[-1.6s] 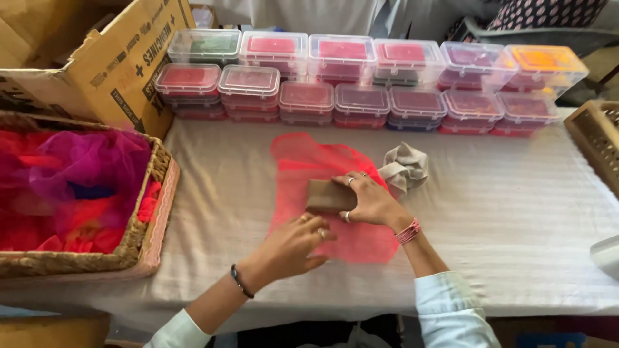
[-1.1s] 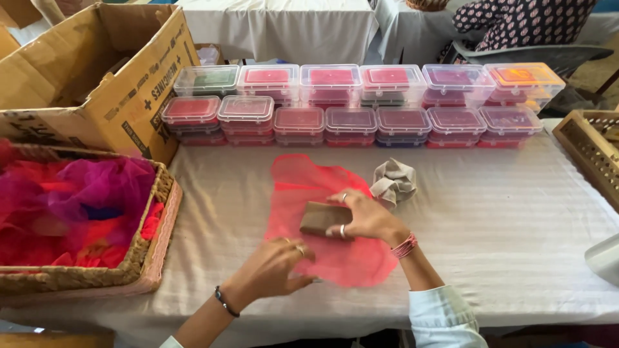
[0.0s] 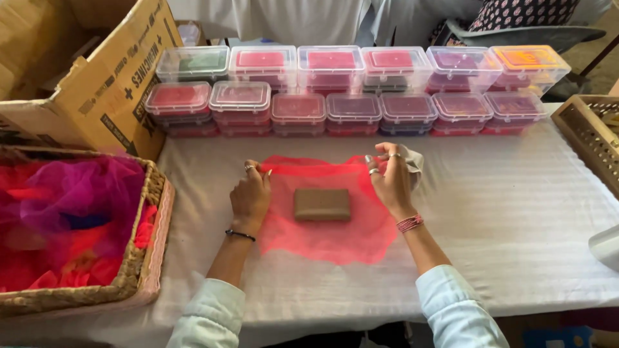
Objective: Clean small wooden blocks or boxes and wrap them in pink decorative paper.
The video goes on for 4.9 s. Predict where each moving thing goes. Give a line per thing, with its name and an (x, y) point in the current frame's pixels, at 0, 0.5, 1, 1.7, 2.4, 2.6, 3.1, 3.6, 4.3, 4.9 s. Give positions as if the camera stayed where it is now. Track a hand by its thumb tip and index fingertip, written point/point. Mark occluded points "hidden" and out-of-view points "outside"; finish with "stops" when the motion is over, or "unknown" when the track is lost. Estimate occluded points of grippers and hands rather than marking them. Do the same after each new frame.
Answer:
pink-red sheer wrapping sheet: (325, 207) (326, 208) (328, 202) (325, 202) (326, 207) (326, 207) (327, 198) (322, 193) stops
left hand: (272, 171)/(258, 168) (272, 164)/(265, 165) (263, 166)/(260, 142) (295, 189)/(298, 177) (301, 198)/(302, 185) (329, 261)/(324, 238) (329, 241)/(328, 237) (322, 197)/(319, 193) (316, 199)/(311, 195) (314, 198)/(307, 197)
right hand: (371, 162)/(378, 148) (368, 160)/(372, 163) (397, 148)/(406, 130) (325, 226)/(322, 189) (335, 225)/(332, 190) (332, 227)/(331, 190) (332, 224)/(331, 190) (338, 212)/(334, 182) (341, 196)/(342, 191) (344, 196)/(345, 193)

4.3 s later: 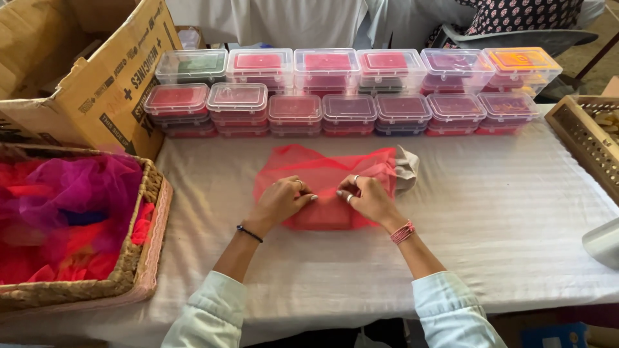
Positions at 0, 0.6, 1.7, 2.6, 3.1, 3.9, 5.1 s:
left hand: (314, 197)/(310, 192) (313, 196)/(305, 194) (272, 167)/(267, 167) (310, 231)/(311, 199) (278, 205)/(279, 197) (330, 224)/(326, 195) (329, 234)/(329, 198)
right hand: (339, 193)/(340, 188) (342, 194)/(344, 191) (324, 231)/(318, 198) (332, 229)/(328, 201) (354, 196)/(346, 188) (353, 193)/(352, 189) (326, 151)/(335, 145)

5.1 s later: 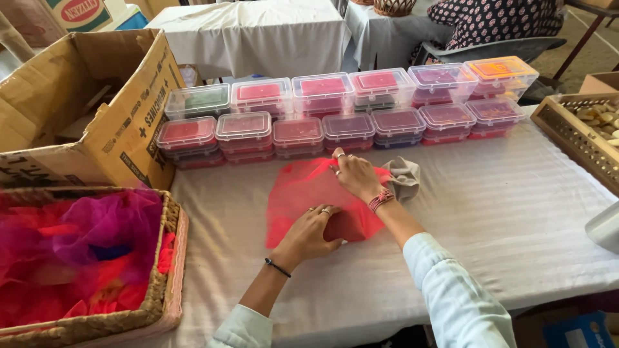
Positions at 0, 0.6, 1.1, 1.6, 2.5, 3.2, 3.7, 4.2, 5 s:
brown wooden block: (339, 225) (335, 220) (348, 216) (327, 223) (329, 214) (333, 209) (339, 228) (333, 225) (331, 212)
pink-red sheer wrapping sheet: (324, 201) (317, 206) (326, 210) (322, 217) (329, 211) (330, 209) (338, 226) (332, 222) (331, 210)
left hand: (341, 243)/(337, 209) (338, 238)/(326, 201) (335, 231)/(327, 207) (295, 196)/(294, 182) (313, 214)/(314, 207) (330, 219)/(329, 194) (327, 229)/(320, 220) (318, 209)/(319, 208) (325, 227)/(317, 206)
right hand: (330, 164)/(338, 158) (321, 202)/(331, 182) (335, 212)/(342, 192) (335, 240)/(334, 213) (336, 227)/(333, 208) (345, 217)/(333, 201) (348, 226)/(346, 216) (342, 216)/(344, 204) (347, 225)/(344, 204)

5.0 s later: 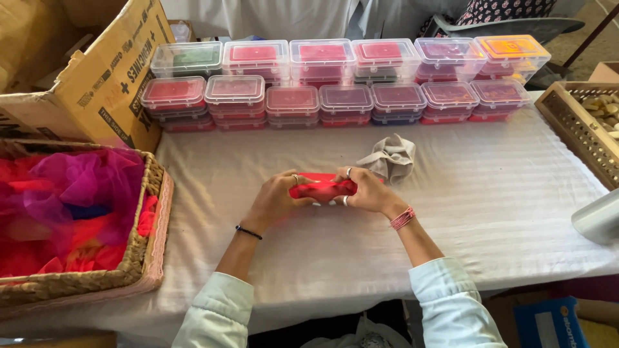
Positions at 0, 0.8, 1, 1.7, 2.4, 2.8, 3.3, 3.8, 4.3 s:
brown wooden block: (322, 189) (317, 181) (322, 175) (312, 182) (306, 196) (318, 199) (323, 200) (325, 204) (325, 205)
pink-red sheer wrapping sheet: (322, 188) (315, 181) (318, 175) (305, 178) (305, 194) (319, 196) (325, 199) (330, 204) (334, 205)
left hand: (314, 204)/(308, 182) (310, 186)/(306, 171) (293, 183)/(286, 170) (286, 161)/(304, 155) (273, 165)/(283, 173) (300, 188)/(301, 172) (316, 196)/(322, 177) (320, 197)/(327, 179) (325, 198)/(327, 193)
right hand: (337, 204)/(336, 182) (335, 195)/(332, 176) (335, 181)/(331, 164) (331, 176)/(325, 166) (320, 191)/(316, 185) (324, 190)/(323, 181) (332, 195)/(327, 179) (337, 193)/(326, 186) (340, 193)/(344, 192)

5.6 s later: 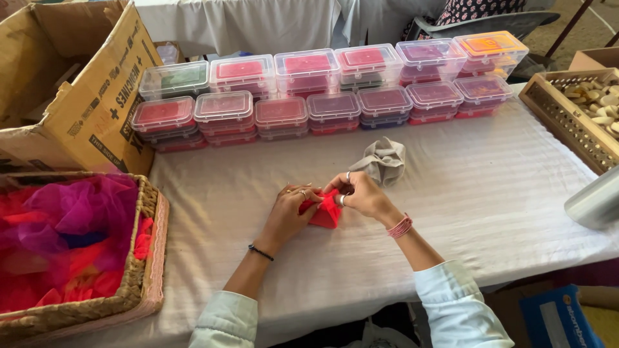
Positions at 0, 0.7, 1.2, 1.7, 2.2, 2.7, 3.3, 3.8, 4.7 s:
brown wooden block: (320, 211) (313, 210) (315, 210) (305, 207) (308, 208) (311, 199) (306, 199) (310, 201) (330, 188)
pink-red sheer wrapping sheet: (322, 209) (313, 209) (315, 210) (304, 205) (307, 206) (309, 198) (305, 199) (310, 201) (330, 188)
left hand: (319, 205)/(318, 201) (319, 211)/(313, 178) (309, 199)/(316, 193) (283, 184)/(279, 182) (289, 183)/(282, 206) (292, 180)/(284, 181) (309, 196)/(311, 195) (306, 194)/(310, 195) (271, 175)/(285, 174)
right hand: (336, 203)/(324, 193) (325, 200)/(320, 193) (325, 200)/(318, 193) (324, 208)/(311, 200) (311, 227)/(310, 208) (319, 215)/(318, 195) (317, 210)/(312, 194) (320, 215)/(312, 193) (333, 182)/(338, 172)

